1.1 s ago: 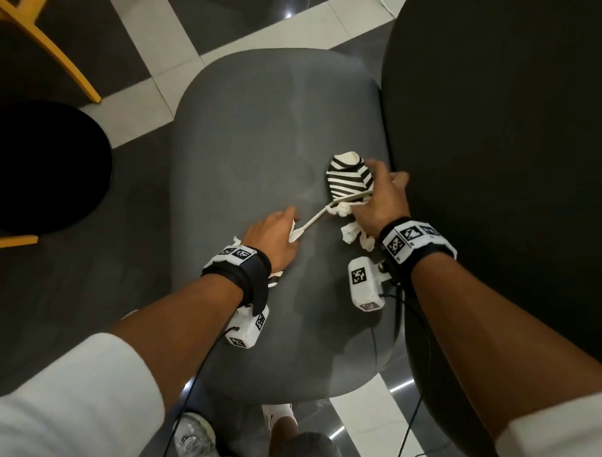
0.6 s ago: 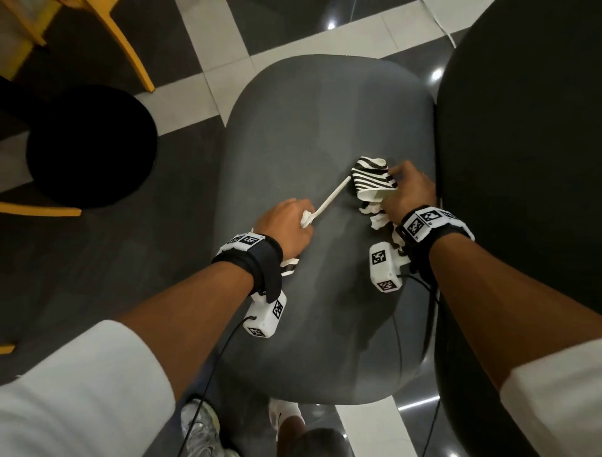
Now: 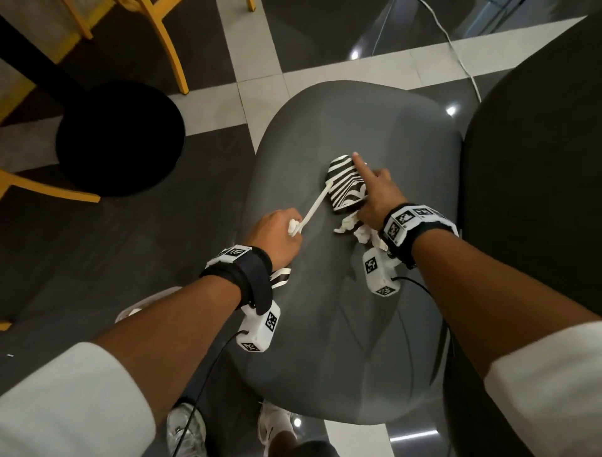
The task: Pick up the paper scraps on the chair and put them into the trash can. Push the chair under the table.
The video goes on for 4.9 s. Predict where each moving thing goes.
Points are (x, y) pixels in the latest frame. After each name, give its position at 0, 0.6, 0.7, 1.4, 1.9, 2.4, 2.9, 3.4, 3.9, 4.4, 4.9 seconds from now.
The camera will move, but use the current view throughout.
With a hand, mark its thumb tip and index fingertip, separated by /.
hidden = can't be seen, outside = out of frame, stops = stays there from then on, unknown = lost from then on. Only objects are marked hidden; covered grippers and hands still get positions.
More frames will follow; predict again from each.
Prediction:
zebra-striped paper cup with crumpled tissue: (347, 188) (280, 195) (239, 199) (161, 309) (157, 313) (153, 319) stops
zebra-striped paper scrap with white straw and tissue: (289, 245) (221, 254) (184, 274) (161, 352) (163, 348) stops
left hand: (296, 232)/(302, 227) (226, 236)/(230, 230) (186, 254)/(191, 247) (156, 325)/(164, 319) (156, 337)/(146, 314) (117, 370)/(119, 349) outside outside outside outside outside
right hand: (363, 209)/(357, 154) (277, 214)/(286, 169) (229, 225)/(246, 177) (154, 321)/(165, 288) (174, 335)/(168, 312) (147, 357)/(146, 348) outside outside outside outside outside

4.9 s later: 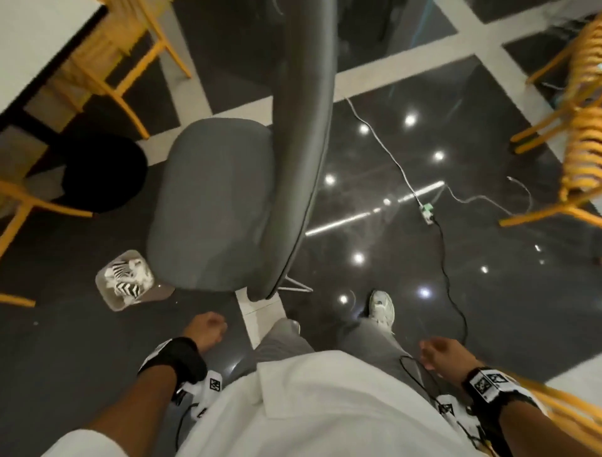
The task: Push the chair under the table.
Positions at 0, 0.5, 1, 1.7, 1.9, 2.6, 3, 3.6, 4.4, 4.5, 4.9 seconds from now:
left hand: (222, 330)/(224, 327) (223, 251)/(231, 263) (290, 112)/(288, 157) (296, 131)/(312, 168) (289, 136)/(303, 171) (229, 194)/(243, 225) (201, 179)/(217, 202) (65, 133)/(85, 166) outside outside outside
right hand: (423, 352)/(429, 368) (436, 243)/(445, 250) (368, 63)/(359, 67) (310, 10)/(327, 26) (310, 11)/(332, 26) (308, 54)/(341, 56) (282, 41)/(313, 48) (169, 14)/(202, 23) outside outside outside

